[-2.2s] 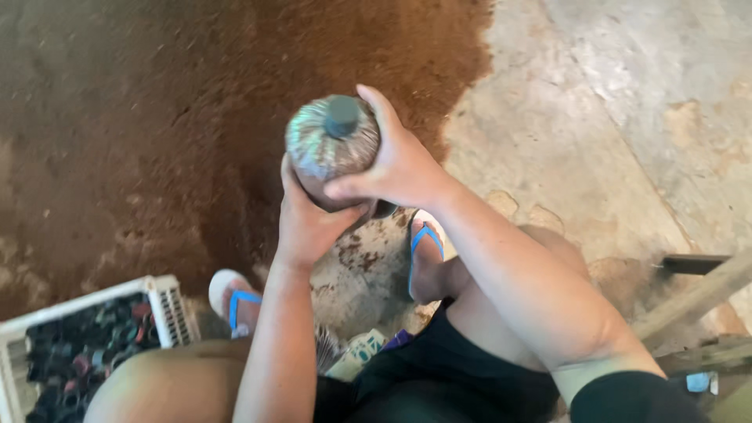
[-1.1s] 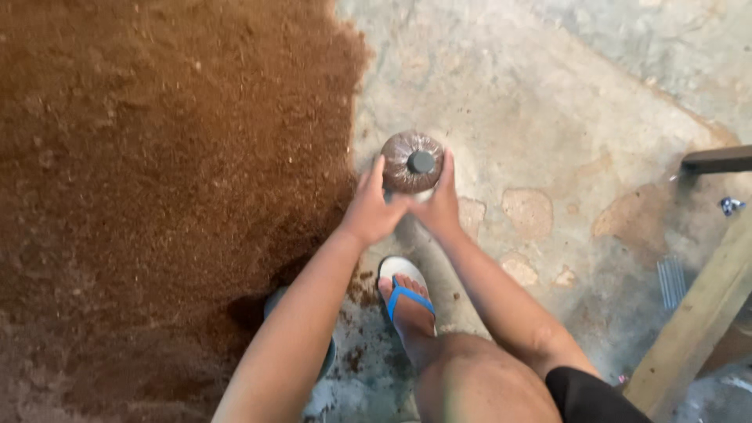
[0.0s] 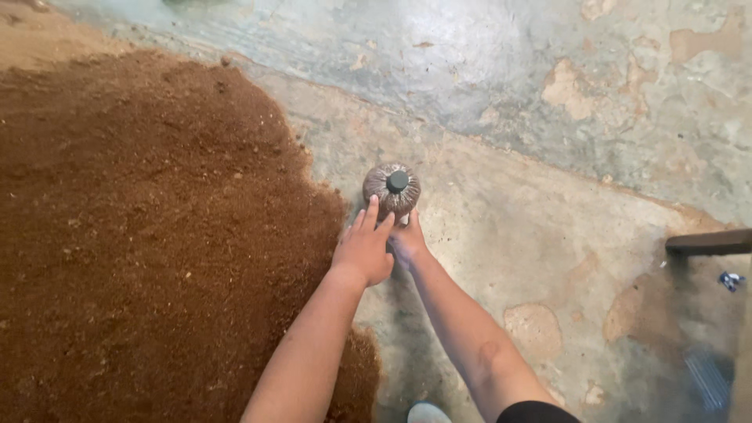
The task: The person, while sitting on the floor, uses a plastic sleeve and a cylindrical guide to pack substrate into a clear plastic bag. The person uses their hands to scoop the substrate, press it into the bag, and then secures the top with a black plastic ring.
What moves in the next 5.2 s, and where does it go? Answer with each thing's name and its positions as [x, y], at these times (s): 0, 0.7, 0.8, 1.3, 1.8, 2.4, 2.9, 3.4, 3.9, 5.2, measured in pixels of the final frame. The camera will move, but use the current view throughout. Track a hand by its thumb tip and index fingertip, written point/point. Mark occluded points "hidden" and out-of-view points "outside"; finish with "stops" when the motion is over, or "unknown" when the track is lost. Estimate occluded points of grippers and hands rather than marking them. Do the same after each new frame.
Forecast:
filled substrate bag with black cap: [391, 193] [677, 120] stops
clear plastic bag: hidden hidden hidden hidden hidden hidden hidden [366, 345] [366, 338] [377, 289]
left hand: [388, 253]/[391, 216] [301, 302]/[303, 304] [282, 305]/[263, 337] [343, 252]/[332, 242] [335, 254]/[330, 230] [350, 312]/[351, 312] [353, 347]/[356, 311] [293, 284]/[295, 284] [356, 320]/[349, 316] [363, 339]/[356, 326]
right hand: [376, 221]/[401, 197] [371, 249]/[386, 261] [386, 234]/[390, 249] [425, 190]/[424, 187] [392, 248]/[390, 243] [360, 296]/[358, 294] [371, 329]/[368, 331] [369, 333]/[370, 330] [367, 319]/[361, 310] [385, 291]/[385, 287]

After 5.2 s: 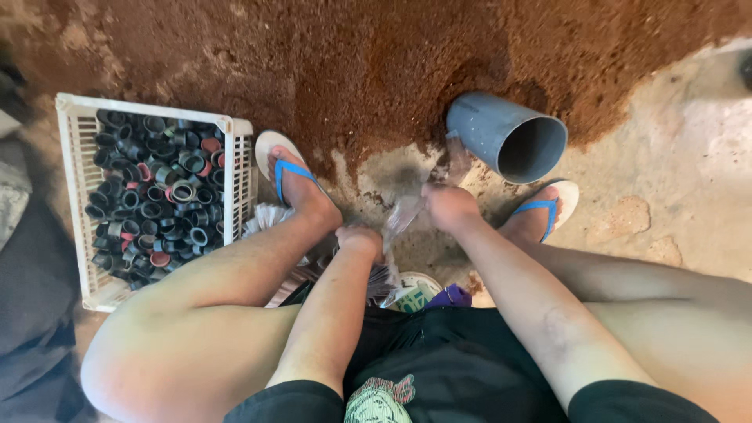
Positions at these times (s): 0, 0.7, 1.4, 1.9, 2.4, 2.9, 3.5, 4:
clear plastic bag: [416, 204] [382, 149] [434, 154] [429, 145] [429, 171] [428, 157] [442, 139] [483, 77]
left hand: [382, 253]/[373, 239] [359, 139]/[356, 147] [421, 115]/[408, 130] [398, 102]/[385, 91] [395, 174]/[389, 144] [388, 170]/[373, 163] [427, 149]/[412, 132] [476, 107]/[446, 93]
right hand: [426, 208]/[423, 204] [384, 177]/[384, 122] [450, 145]/[453, 99] [460, 150]/[448, 130] [468, 146]/[468, 108] [494, 126]/[483, 123] [490, 97]/[483, 89] [538, 138]/[529, 151]

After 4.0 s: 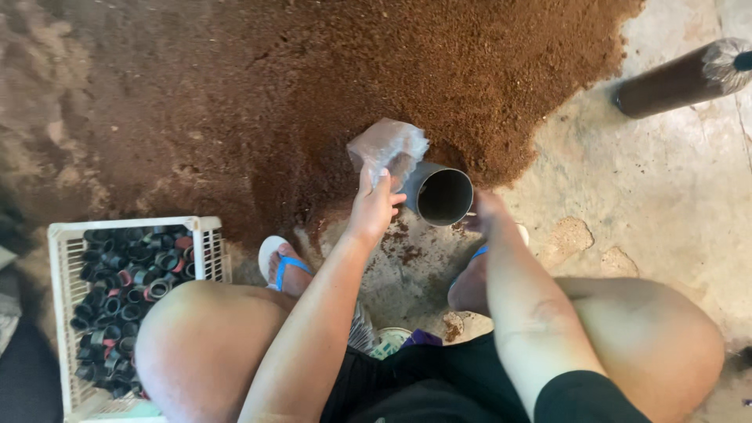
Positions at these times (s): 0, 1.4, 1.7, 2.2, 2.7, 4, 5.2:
gray plastic tube: [436, 193] [367, 214] [369, 220] [379, 217] [391, 233] [379, 220] [384, 223]
clear plastic bag: [387, 149] [284, 152] [257, 128] [265, 132] [309, 141] [310, 55] [335, 54]
left hand: [384, 173]/[365, 166] [289, 177]/[262, 157] [270, 162]/[239, 146] [294, 179]/[244, 148] [330, 205]/[296, 130] [312, 173]/[274, 119] [350, 166]/[332, 120]
right hand: [470, 184]/[469, 196] [391, 205]/[385, 163] [379, 231]/[386, 162] [364, 263]/[402, 146] [377, 255]/[405, 149] [392, 211]/[410, 106] [403, 195]/[432, 129]

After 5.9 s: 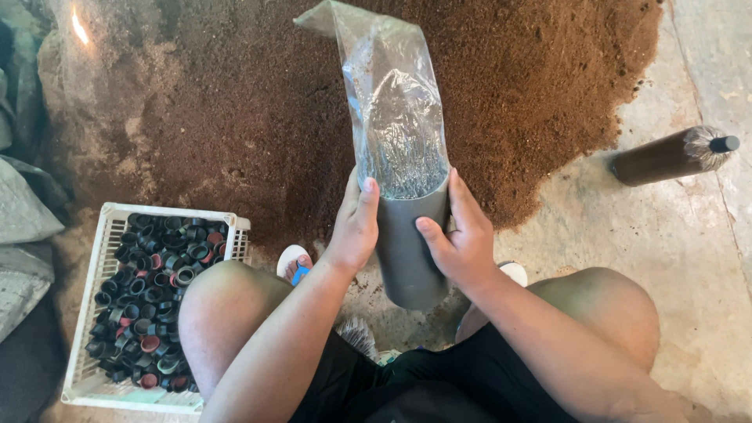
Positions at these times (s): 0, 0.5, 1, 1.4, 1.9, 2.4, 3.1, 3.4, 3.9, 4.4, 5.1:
gray plastic tube: [411, 237] [414, 244] [413, 246] [411, 245] [409, 245] [403, 244] [402, 245] [401, 245] [410, 241] [410, 233] [394, 241]
clear plastic bag: [392, 100] [395, 102] [392, 102] [389, 101] [386, 102] [377, 106] [376, 106] [373, 107] [382, 102] [404, 87] [393, 105]
left hand: [373, 176]/[370, 149] [383, 179]/[393, 166] [399, 184]/[394, 161] [390, 181]/[389, 162] [388, 176]/[380, 155] [384, 176]/[374, 160] [398, 184]/[366, 158] [390, 181]/[369, 161] [410, 183]/[383, 156] [420, 209]/[350, 152] [420, 224]/[350, 162]
right hand: [425, 217]/[456, 169] [426, 215]/[453, 173] [427, 212]/[449, 175] [425, 212]/[447, 175] [422, 211]/[443, 178] [415, 211]/[434, 184] [420, 212]/[428, 183] [416, 211]/[424, 187] [430, 191]/[445, 159] [446, 172]/[442, 149] [422, 192]/[430, 167]

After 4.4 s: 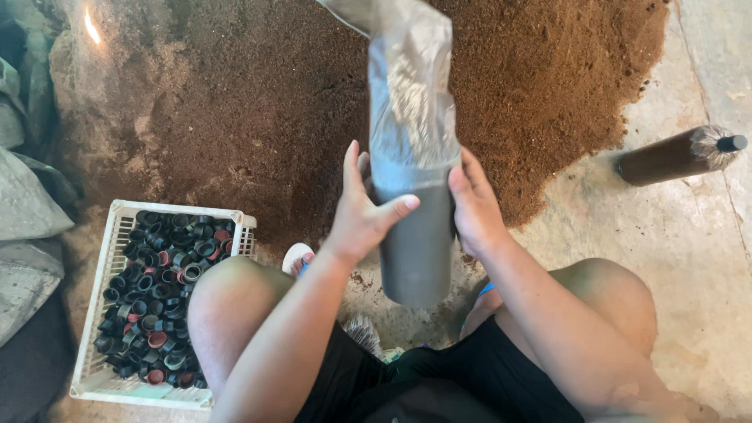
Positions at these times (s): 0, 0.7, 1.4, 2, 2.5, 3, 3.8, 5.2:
gray plastic tube: [415, 229] [399, 237] [379, 218] [383, 236] [370, 292] [338, 248] [352, 173] [374, 209]
clear plastic bag: [410, 85] [400, 102] [455, 136] [421, 314] [434, 341] [369, 320] [360, 282] [384, 289]
left hand: [425, 205]/[356, 149] [425, 220]/[356, 159] [402, 254]/[356, 173] [381, 245]/[390, 216] [398, 349]/[377, 338] [357, 285]/[322, 293] [371, 228]/[336, 208] [392, 272]/[358, 247]
right hand: [451, 169]/[447, 147] [428, 188]/[435, 164] [418, 206]/[487, 172] [393, 292]/[407, 244] [388, 321]/[401, 304] [343, 279]/[363, 266] [356, 220]/[374, 191] [381, 222]/[383, 217]

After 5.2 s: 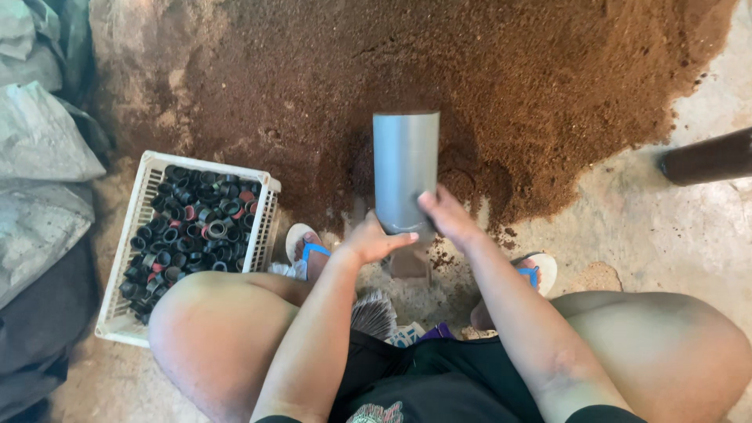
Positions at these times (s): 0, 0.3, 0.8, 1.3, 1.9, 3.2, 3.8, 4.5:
gray plastic tube: [407, 176] [394, 246] [385, 215] [380, 198] [393, 130] [406, 225] [402, 216] [392, 181]
clear plastic bag: [409, 258] [405, 302] [403, 279] [397, 270] [389, 215] [419, 295] [417, 284] [407, 263]
left hand: [420, 241]/[386, 215] [411, 270]/[382, 284] [405, 246]/[381, 263] [396, 231]/[376, 248] [409, 188]/[368, 164] [432, 262]/[397, 275] [425, 242]/[390, 262] [412, 215]/[383, 221]
right hand: [413, 189]/[414, 186] [393, 251]/[412, 262] [383, 230]/[404, 238] [372, 213]/[395, 217] [408, 144]/[411, 138] [409, 249]/[421, 255] [406, 237]/[422, 248] [399, 212]/[413, 209]

